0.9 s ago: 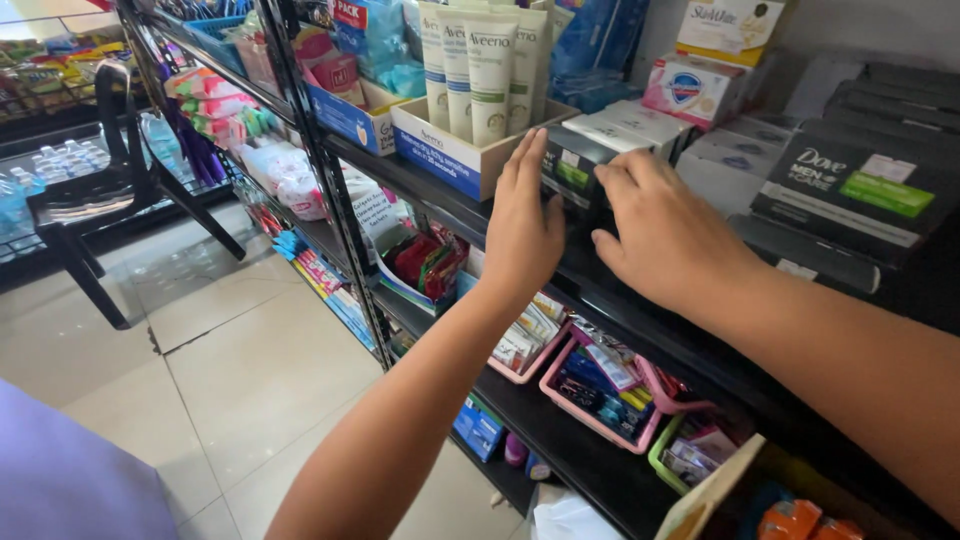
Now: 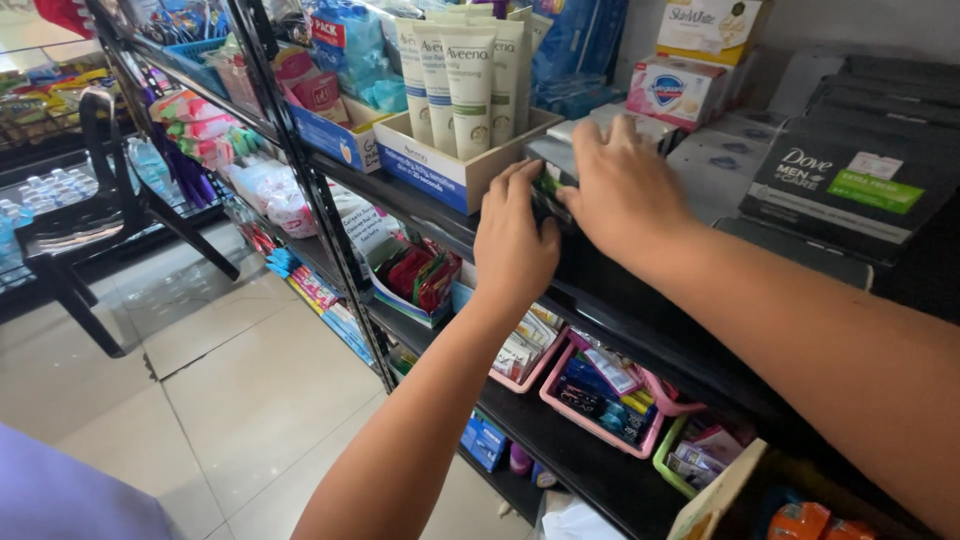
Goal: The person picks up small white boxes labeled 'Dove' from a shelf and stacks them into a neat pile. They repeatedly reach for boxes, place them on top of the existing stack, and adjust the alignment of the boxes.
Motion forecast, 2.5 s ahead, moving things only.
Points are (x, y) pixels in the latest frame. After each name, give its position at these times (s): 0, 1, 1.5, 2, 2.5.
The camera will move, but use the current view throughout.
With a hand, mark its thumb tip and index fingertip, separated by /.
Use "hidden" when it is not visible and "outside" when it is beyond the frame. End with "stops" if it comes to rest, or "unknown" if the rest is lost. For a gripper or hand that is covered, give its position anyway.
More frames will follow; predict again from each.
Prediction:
dark gray Dove Men+Care soap box: (558, 183) (832, 191) (848, 189) (841, 196) (851, 207)
left hand: (546, 223)/(536, 162) (793, 226)/(778, 124) (818, 236)/(799, 126) (837, 157)/(804, 93) (934, 124)/(924, 79)
right hand: (564, 197)/(589, 143) (910, 220)/outside (932, 246)/outside outside outside

